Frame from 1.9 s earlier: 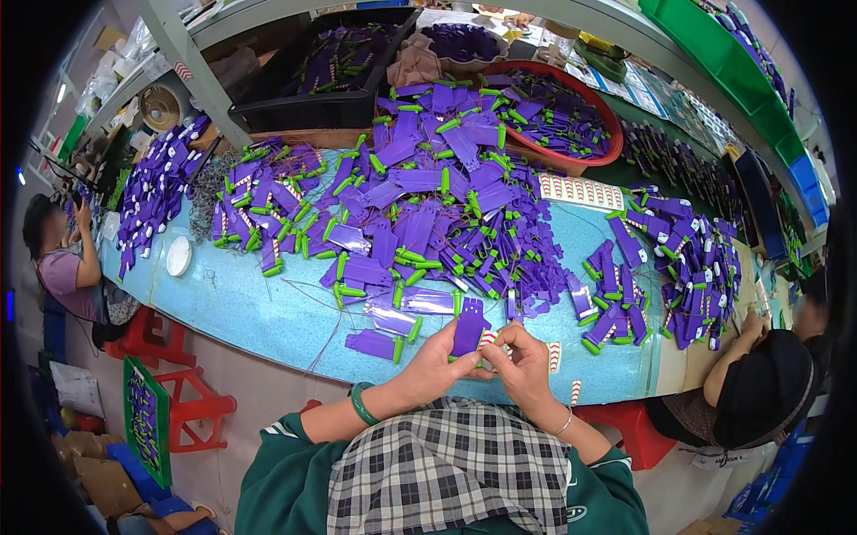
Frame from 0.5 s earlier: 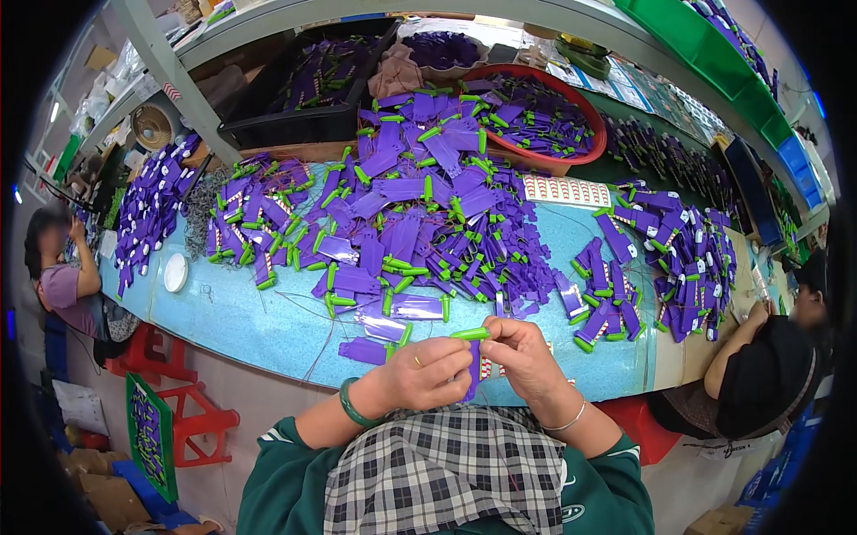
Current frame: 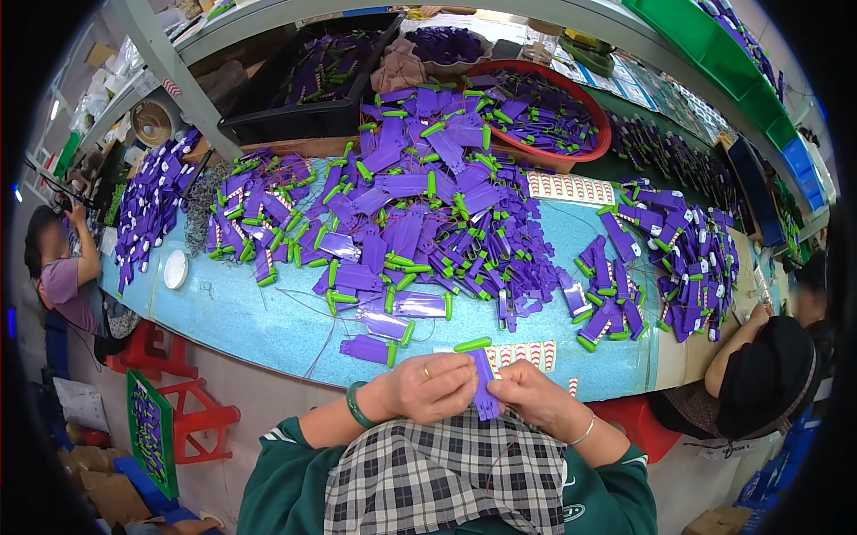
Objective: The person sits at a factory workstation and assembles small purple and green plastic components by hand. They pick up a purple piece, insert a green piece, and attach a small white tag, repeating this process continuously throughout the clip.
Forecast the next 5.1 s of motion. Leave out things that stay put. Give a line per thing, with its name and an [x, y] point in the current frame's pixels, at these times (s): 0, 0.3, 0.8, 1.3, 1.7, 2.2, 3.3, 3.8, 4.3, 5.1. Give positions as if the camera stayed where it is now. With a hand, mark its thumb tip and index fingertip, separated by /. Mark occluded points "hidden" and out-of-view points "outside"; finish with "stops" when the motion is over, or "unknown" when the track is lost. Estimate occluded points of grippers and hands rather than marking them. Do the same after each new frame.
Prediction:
purple plastic casing with green end: [482, 380] [508, 355] [530, 332] [502, 364] [476, 375] [417, 314] [483, 363] hidden hidden hidden
purple plastic casing with green end: [388, 326] [388, 326] [388, 326] [388, 326] [388, 326] [388, 326] [388, 326] [410, 328] [438, 329] [456, 338]
red and white striped sticker: [510, 349] [524, 343] [543, 332] [509, 360] [489, 374] [432, 323] hidden hidden hidden hidden
red and white striped sticker: hidden hidden [490, 360] [490, 360] [490, 360] [490, 360] [490, 360] [490, 360] [479, 364] [486, 341]
small green-tipped insert: hidden hidden [494, 306] [477, 352] [492, 390] hidden hidden hidden hidden hidden
left hand: [464, 380]/[470, 383] [494, 359]/[498, 352] [490, 317]/[492, 309] [472, 364]/[478, 350] [486, 383]/[487, 370] [429, 311]/[428, 304] [493, 371]/[490, 368] [419, 317]/[417, 301] [438, 329]/[445, 301] [476, 350]/[477, 351]
right hand: [486, 386]/[495, 408] [511, 356]/[513, 342] [532, 348]/[538, 317] [512, 375]/[497, 354] [505, 385]/[497, 357] [542, 312]/[547, 306] [492, 356]/[500, 353] [611, 268]/[616, 258] [482, 360]/[484, 351] [498, 338]/[506, 323]

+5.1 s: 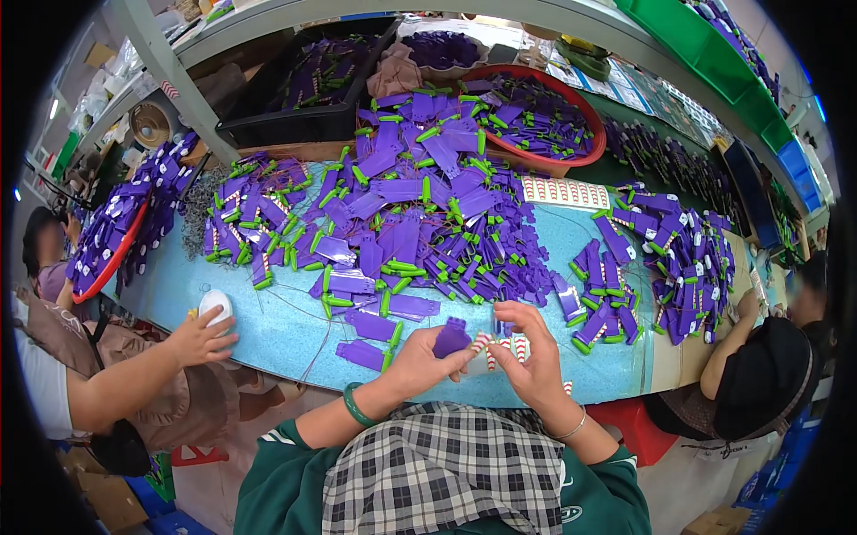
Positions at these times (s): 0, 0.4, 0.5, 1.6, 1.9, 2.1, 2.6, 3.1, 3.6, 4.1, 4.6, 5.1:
purple plastic casing with green end: [451, 341] [454, 329] [457, 330] [465, 343] [464, 360] [472, 368] [463, 361] [474, 387] [499, 346] [509, 328] [493, 341] [460, 358]
red and white striped sticker: [481, 344] [479, 334] [478, 335] [483, 350] [465, 363] [456, 376] [475, 369] [495, 353] [511, 340] [524, 329] [501, 340] [475, 351]
small green-tipped insert: hidden hidden hidden hidden hidden hidden hidden hidden hidden [478, 314] [468, 328] [484, 363]
left hand: [471, 353]/[472, 354] [457, 339]/[466, 312] [460, 343]/[471, 315] [477, 361]/[485, 342] [460, 340]/[476, 363] [480, 360]/[460, 400] [457, 362]/[454, 369] [453, 388]/[461, 386] [484, 351]/[484, 342] [472, 316]/[478, 310] [463, 335]/[470, 323] [477, 363]/[480, 355]
right hand: [493, 341]/[500, 326] [474, 347]/[481, 345] [472, 348]/[481, 346] [480, 353]/[493, 356] [455, 365]/[466, 335] [462, 367]/[458, 356] [475, 352]/[471, 344] [465, 363]/[466, 389] [497, 359]/[500, 348] [513, 348]/[519, 317] [507, 356]/[502, 332] [473, 383]/[474, 351]

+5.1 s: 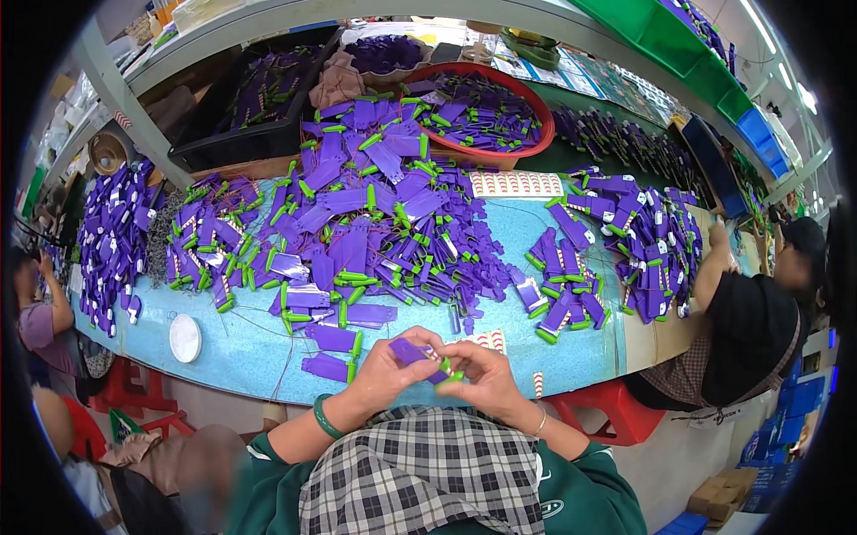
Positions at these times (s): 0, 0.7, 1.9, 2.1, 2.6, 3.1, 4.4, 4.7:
purple plastic casing with green end: [420, 362] [375, 328] [445, 357] [441, 363] hidden hidden hidden hidden
purple plastic casing with green end: [368, 316] [368, 316] [368, 316] [368, 316] [373, 317] [364, 329] [404, 335] [405, 335]
backing strip with red and white stickers: [466, 349] [466, 349] [466, 349] [466, 349] [466, 349] [428, 371] stops
red and white striped sticker: [433, 354] [391, 335] hidden hidden hidden hidden hidden hidden
red and white striped sticker: [454, 356] [454, 356] [454, 356] [454, 356] [454, 356] [438, 371] [433, 339] [435, 338]
left hand: [438, 366]/[441, 357] [386, 322]/[389, 314] [449, 363]/[446, 356] [452, 371]/[450, 370] [368, 322]/[366, 302] [371, 326]/[381, 319] [419, 348]/[430, 321] [421, 356]/[432, 323]
right hand: [438, 385]/[435, 354] [503, 297]/[508, 291] [451, 353]/[459, 346] [447, 358]/[453, 354] [516, 310]/[518, 293] [445, 362]/[444, 356] [432, 352]/[441, 349] [433, 353]/[442, 351]

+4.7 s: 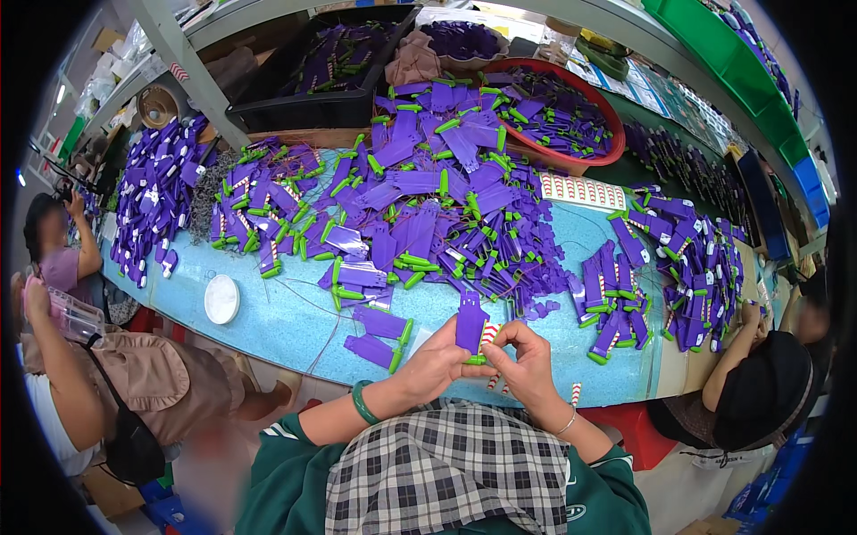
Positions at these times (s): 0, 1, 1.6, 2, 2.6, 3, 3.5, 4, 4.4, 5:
purple plastic casing with green end: [470, 329] [486, 363] [476, 347] [484, 375] [497, 352] [515, 326] [501, 335] [476, 338] [480, 358] [444, 321]
red and white striped sticker: [490, 334] [471, 373] [492, 347] [502, 341] [520, 330] [529, 324] [511, 335] [488, 335] [493, 360] [457, 330]
small green-tipped insert: hidden hidden hidden hidden hidden [454, 256] [476, 322] [499, 345] hidden hidden
left hand: [472, 350]/[487, 318] [487, 354]/[493, 388] [470, 369]/[470, 371] [470, 385]/[474, 386] [491, 363]/[488, 351] [456, 293]/[461, 284] [468, 332]/[478, 314] [488, 343]/[490, 334] [487, 349]/[489, 354] [450, 315]/[456, 313]
right hand: [483, 348]/[492, 348] [475, 359]/[473, 352] [492, 335]/[486, 336] [479, 346]/[480, 358] [503, 356]/[506, 348] [513, 342]/[515, 309] [505, 351]/[504, 322] [487, 362]/[493, 331] [487, 368]/[492, 362] [557, 310]/[553, 303]

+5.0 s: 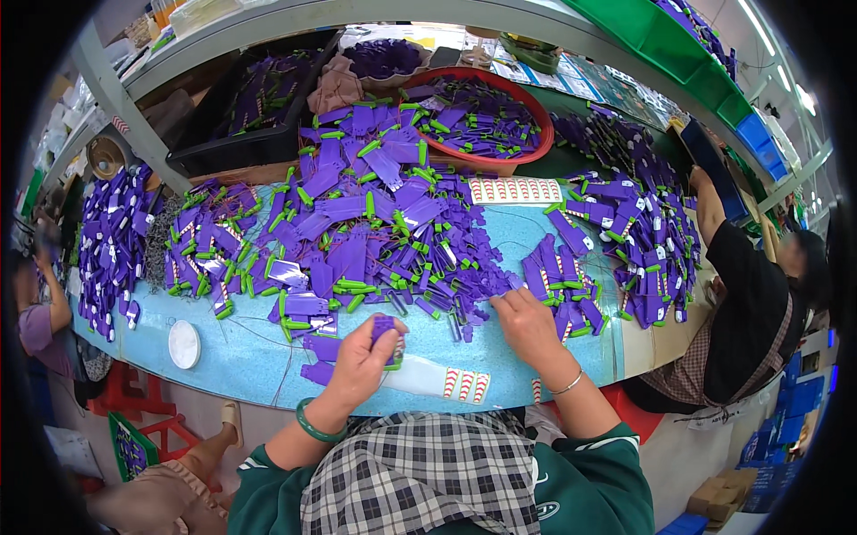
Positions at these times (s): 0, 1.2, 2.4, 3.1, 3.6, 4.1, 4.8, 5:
purple plastic casing with green end: [386, 340] [437, 369] hidden hidden hidden hidden hidden hidden
purple plastic casing with green end: [324, 346] [324, 346] [343, 356] [423, 360] [408, 351] [410, 339] [410, 345] [414, 350]
red and white striped sticker: [450, 384] [450, 384] [450, 384] [438, 384] [437, 352] [435, 343] [434, 349] [437, 356]
left hand: [392, 333]/[399, 330] [443, 377]/[436, 373] [339, 359]/[336, 347] [429, 369]/[430, 352] [434, 359]/[434, 362] [421, 353]/[431, 324] [434, 365]/[440, 338] [438, 369]/[445, 348]
right hand: [504, 311]/[498, 305] [440, 363]/[449, 363] [542, 304]/[555, 281] [444, 372]/[444, 365] [450, 352]/[455, 333] [434, 356]/[440, 350] [435, 359]/[444, 357] [442, 357]/[455, 362]

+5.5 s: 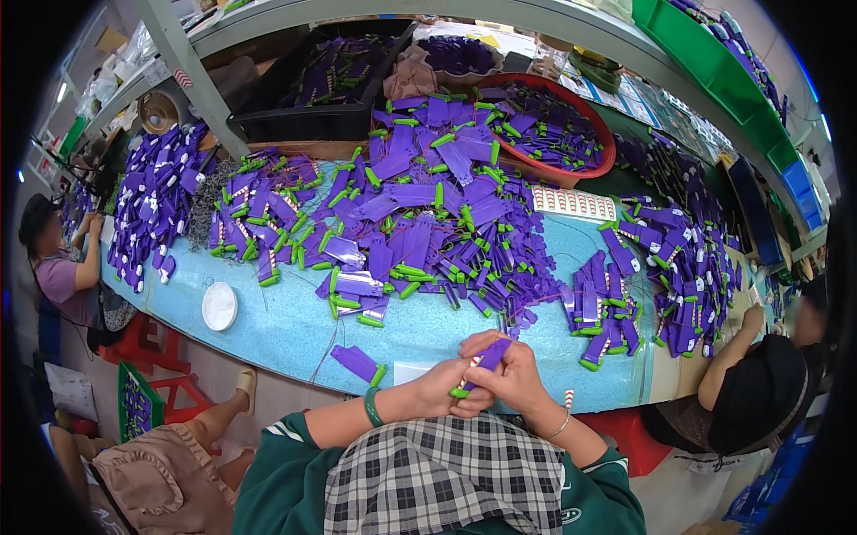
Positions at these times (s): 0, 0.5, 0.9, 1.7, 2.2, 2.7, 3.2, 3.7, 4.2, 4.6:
purple plastic casing with green end: [482, 368] [471, 351] [482, 373] [499, 360] [503, 338] [477, 371] [467, 375] [451, 328] [483, 357] [473, 363]
red and white striped sticker: [470, 369] [484, 347] [500, 373] [511, 351] [517, 339] [487, 369] hidden hidden hidden hidden
small green-tipped insert: hidden hidden hidden hidden [462, 312] [471, 364] hidden hidden hidden hidden
left hand: [486, 352]/[479, 392] [462, 367]/[463, 369] [467, 388]/[472, 395] [475, 364]/[479, 354] [457, 325]/[459, 309] [468, 372]/[472, 359] [474, 385]/[476, 376] [457, 331]/[461, 326] [487, 369]/[483, 356] [485, 370]/[480, 374]
right hand: [468, 372]/[467, 352] [489, 347]/[479, 342] [472, 345]/[488, 364] [499, 362]/[498, 352] [504, 353]/[508, 321] [492, 381]/[478, 359] [483, 381]/[489, 378] [534, 321]/[540, 317] [498, 355]/[504, 346] [483, 359]/[488, 350]

